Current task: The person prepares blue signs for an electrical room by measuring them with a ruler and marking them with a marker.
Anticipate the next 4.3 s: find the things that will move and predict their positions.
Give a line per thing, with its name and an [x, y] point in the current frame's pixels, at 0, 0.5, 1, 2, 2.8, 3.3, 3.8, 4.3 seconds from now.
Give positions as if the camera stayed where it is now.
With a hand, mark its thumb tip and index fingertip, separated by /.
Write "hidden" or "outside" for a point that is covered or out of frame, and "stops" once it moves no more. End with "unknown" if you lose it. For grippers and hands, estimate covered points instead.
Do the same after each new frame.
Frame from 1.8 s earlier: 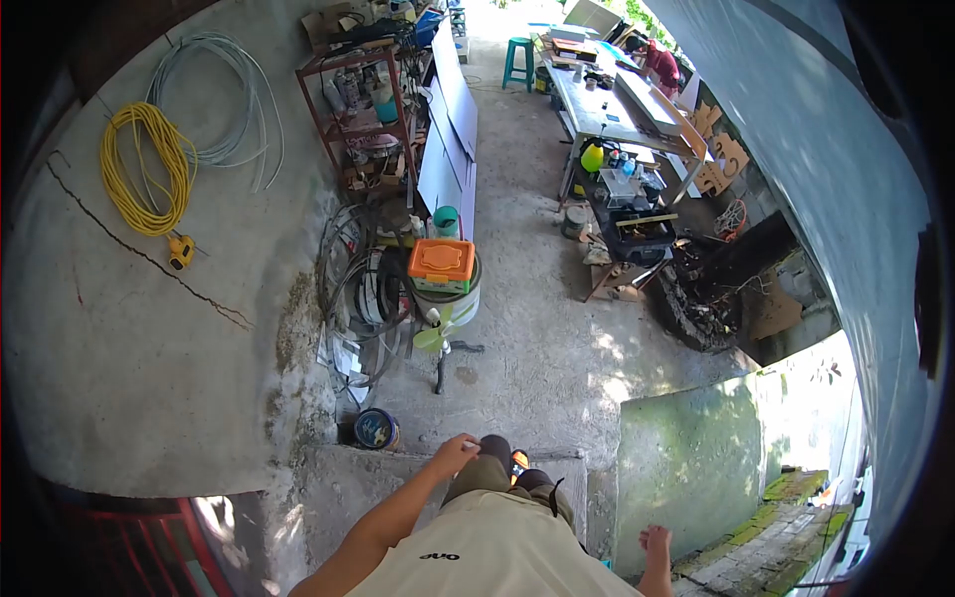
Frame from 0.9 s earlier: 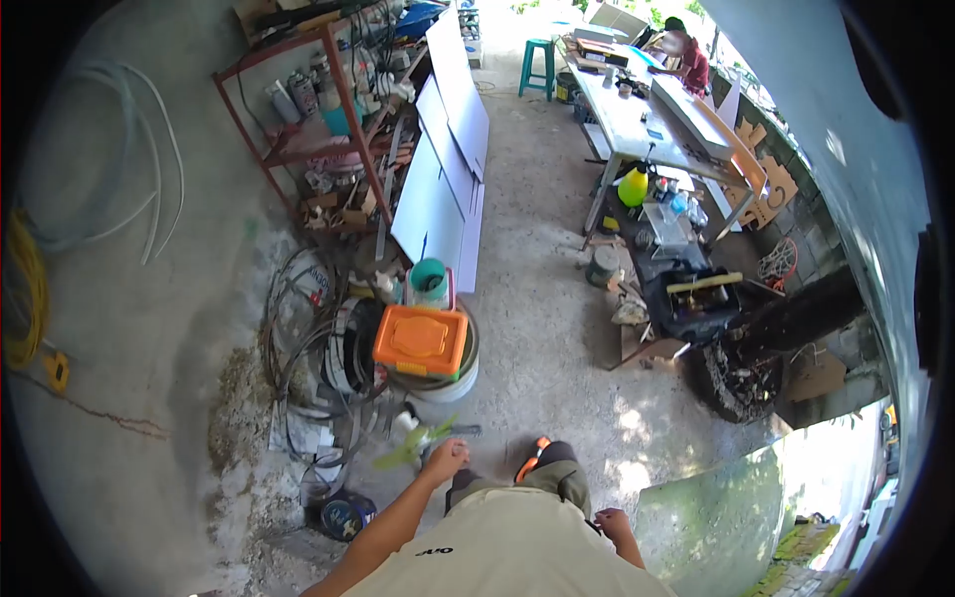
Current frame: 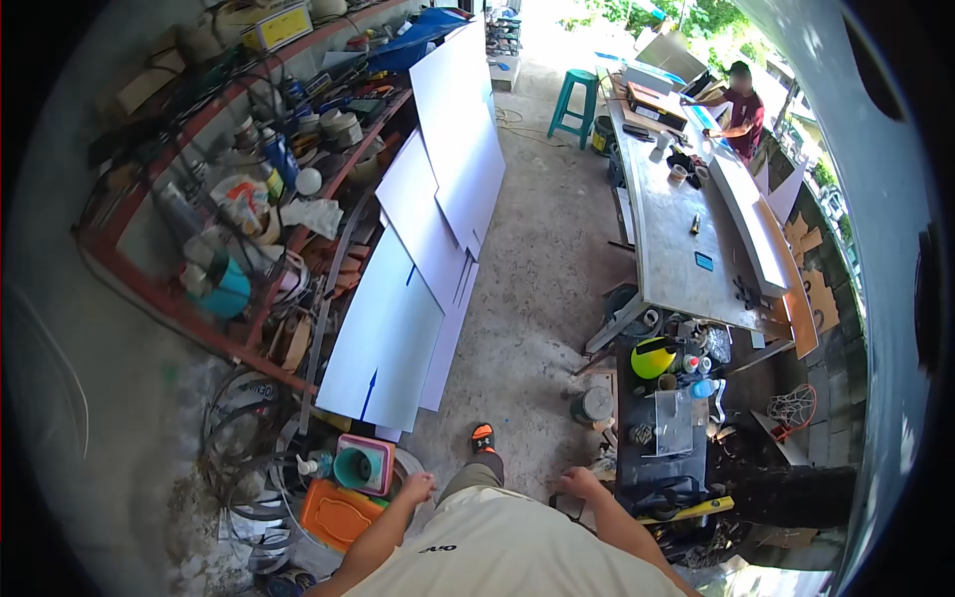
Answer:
long blue vinyl strip with white backing: hidden hidden hidden [442, 1] outside [436, 1] outside outside
large irregular blue vinyl sheet: [413, 42] [413, 42] [413, 42] [413, 42] [436, 24] [443, 17] [444, 17] [460, 14]
left hand: [434, 479]/[433, 478] [464, 284]/[464, 289] [474, 174]/[474, 176] [475, 28]/[467, 21] [428, 1]/[421, 0] [424, 6]/[416, 5] [431, 5]/[424, 6] [435, 6]/[428, 7]
right hand: [563, 481]/[566, 481] [606, 390]/[605, 394] [584, 181]/[583, 185] [480, 23]/[476, 30] [456, 15]/[464, 19] [448, 2]/outside [457, 12]/[463, 14] outside

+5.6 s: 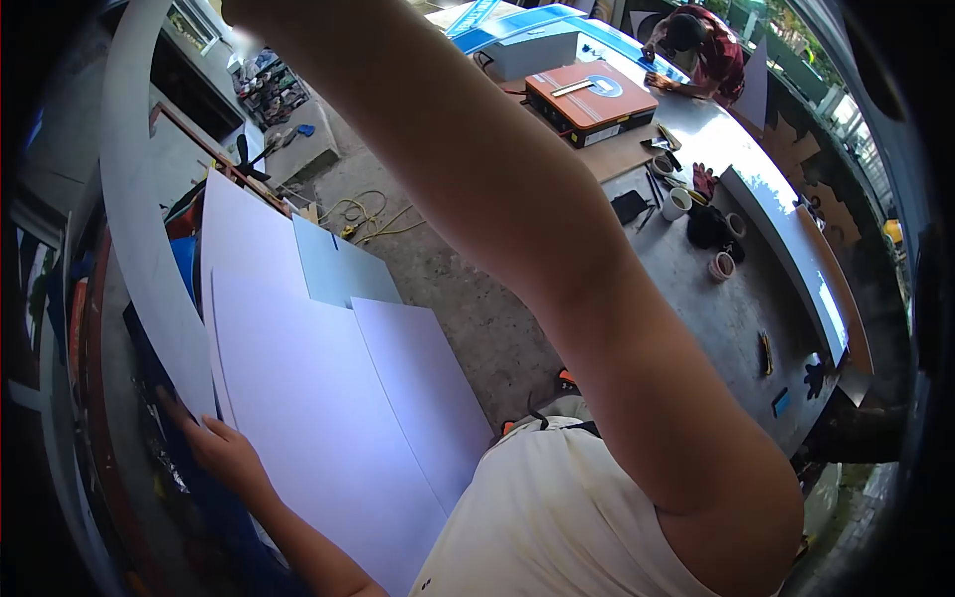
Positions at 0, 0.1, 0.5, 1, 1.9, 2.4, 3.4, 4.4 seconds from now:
long blue vinyl strip with white backing: [134, 209] [203, 161] [657, 205] [699, 309] [675, 376] stops
long steel ruler: hidden hidden hidden hidden [719, 398] [719, 398] [710, 363] [720, 396]
left hand: [201, 419]/[164, 393] [227, 406]/[190, 381] [441, 250]/[440, 228] [658, 210]/[677, 203] [680, 328]/[697, 323] [688, 340]/[705, 336] [659, 333]/[664, 321] [671, 353]/[682, 348]

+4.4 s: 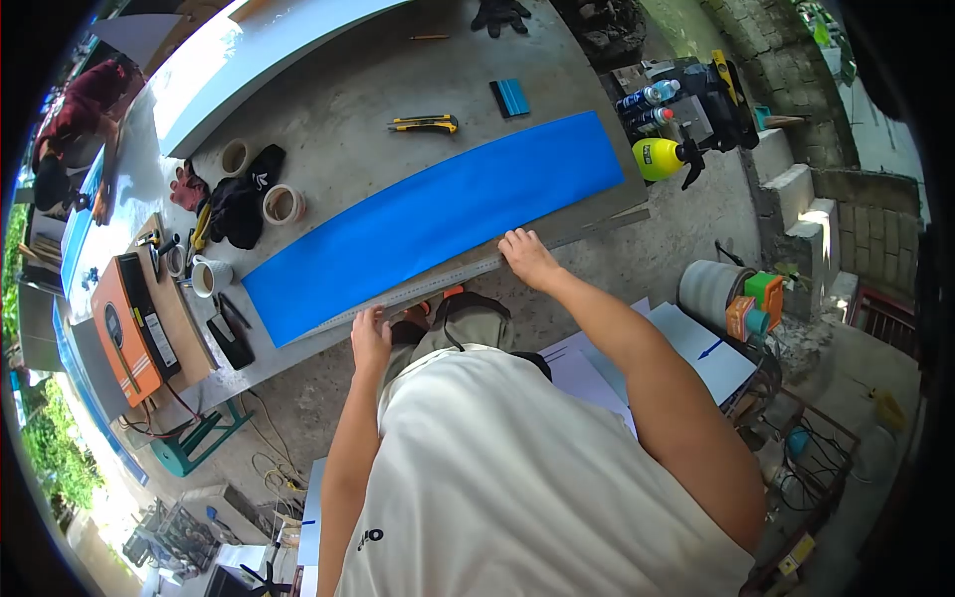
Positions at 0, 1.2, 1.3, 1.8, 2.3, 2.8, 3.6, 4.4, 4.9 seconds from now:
long blue vinyl strip with white backing: [433, 213] [442, 220] [442, 222] [445, 234] stops
long steel ruler: [455, 273] [468, 324] [466, 319] [457, 263] [411, 215] [423, 204] [427, 198] [413, 202] [415, 208]
left hand: [385, 326]/[380, 307] [414, 308]/[396, 268] [414, 306]/[397, 268] [424, 299]/[409, 279] [379, 237]/[372, 215] [374, 231]/[370, 210] [377, 226]/[379, 201] stops
right hand: [513, 256]/[508, 249] [497, 315]/[476, 309] [496, 312]/[475, 306] [486, 253]/[471, 249] [441, 190]/[430, 188] [563, 152]/[561, 138] [576, 149]/[573, 125] [575, 145]/[567, 122] [569, 137]/[562, 120]

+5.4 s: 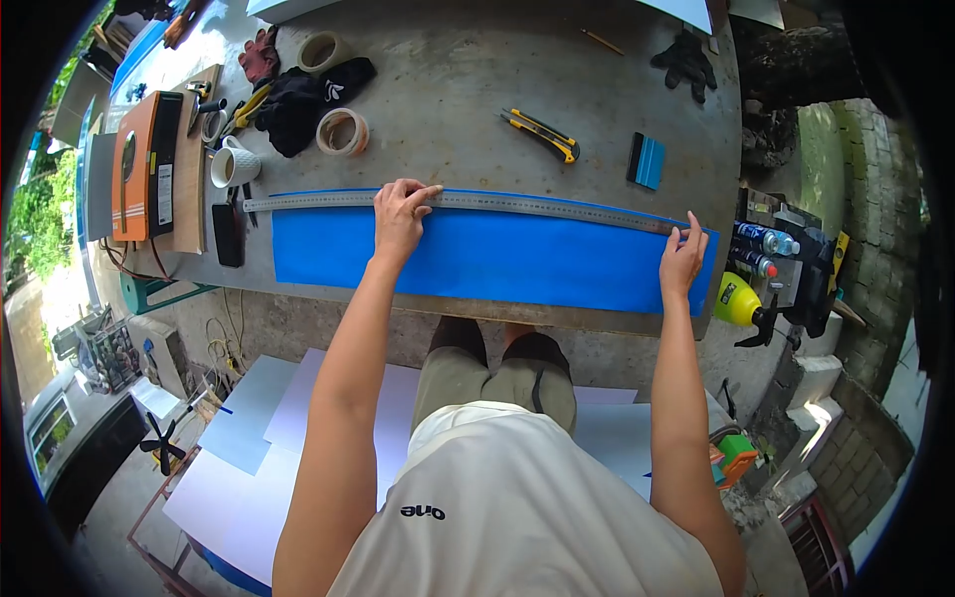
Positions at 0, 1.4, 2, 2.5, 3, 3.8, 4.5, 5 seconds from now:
black marker pen: [249, 204] [213, 221] [470, 251] [747, 287] [737, 293] [723, 225] [729, 230] [729, 234]
left hand: [426, 209]/[439, 189] [228, 240]/[219, 233] [439, 287]/[421, 256] [577, 299]/[589, 278] [571, 275]/[582, 255] [582, 245]/[584, 212] stops
right hand: [678, 230]/[690, 213] [460, 227]/[456, 187] [468, 253]/[457, 254] [746, 285]/[731, 282] [730, 296]/[727, 292] [710, 236]/[715, 232] stops

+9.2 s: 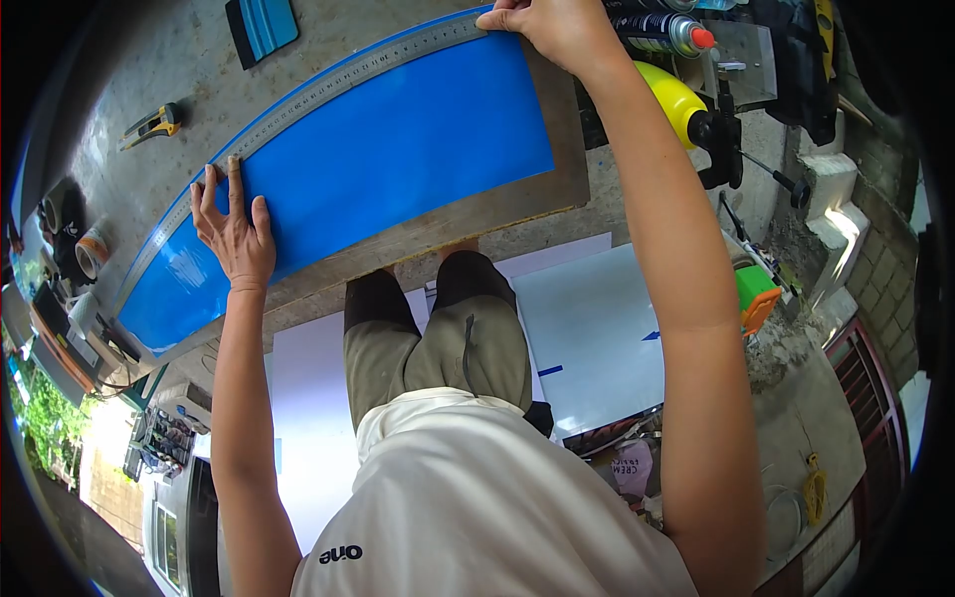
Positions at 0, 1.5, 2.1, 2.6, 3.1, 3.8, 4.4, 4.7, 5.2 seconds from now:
black marker pen: hidden [545, 6] outside hidden hidden [559, 18] [521, 4] [515, 3] [511, 1]
right hand: [491, 19]/[512, 17] [515, 20]/[531, 23] [494, 18]/[516, 18] [495, 16]/[518, 19] [498, 17]/[520, 20] [527, 36]/[541, 36] [501, 23]/[517, 23] [501, 20]/[517, 20] [506, 17]/[517, 19]

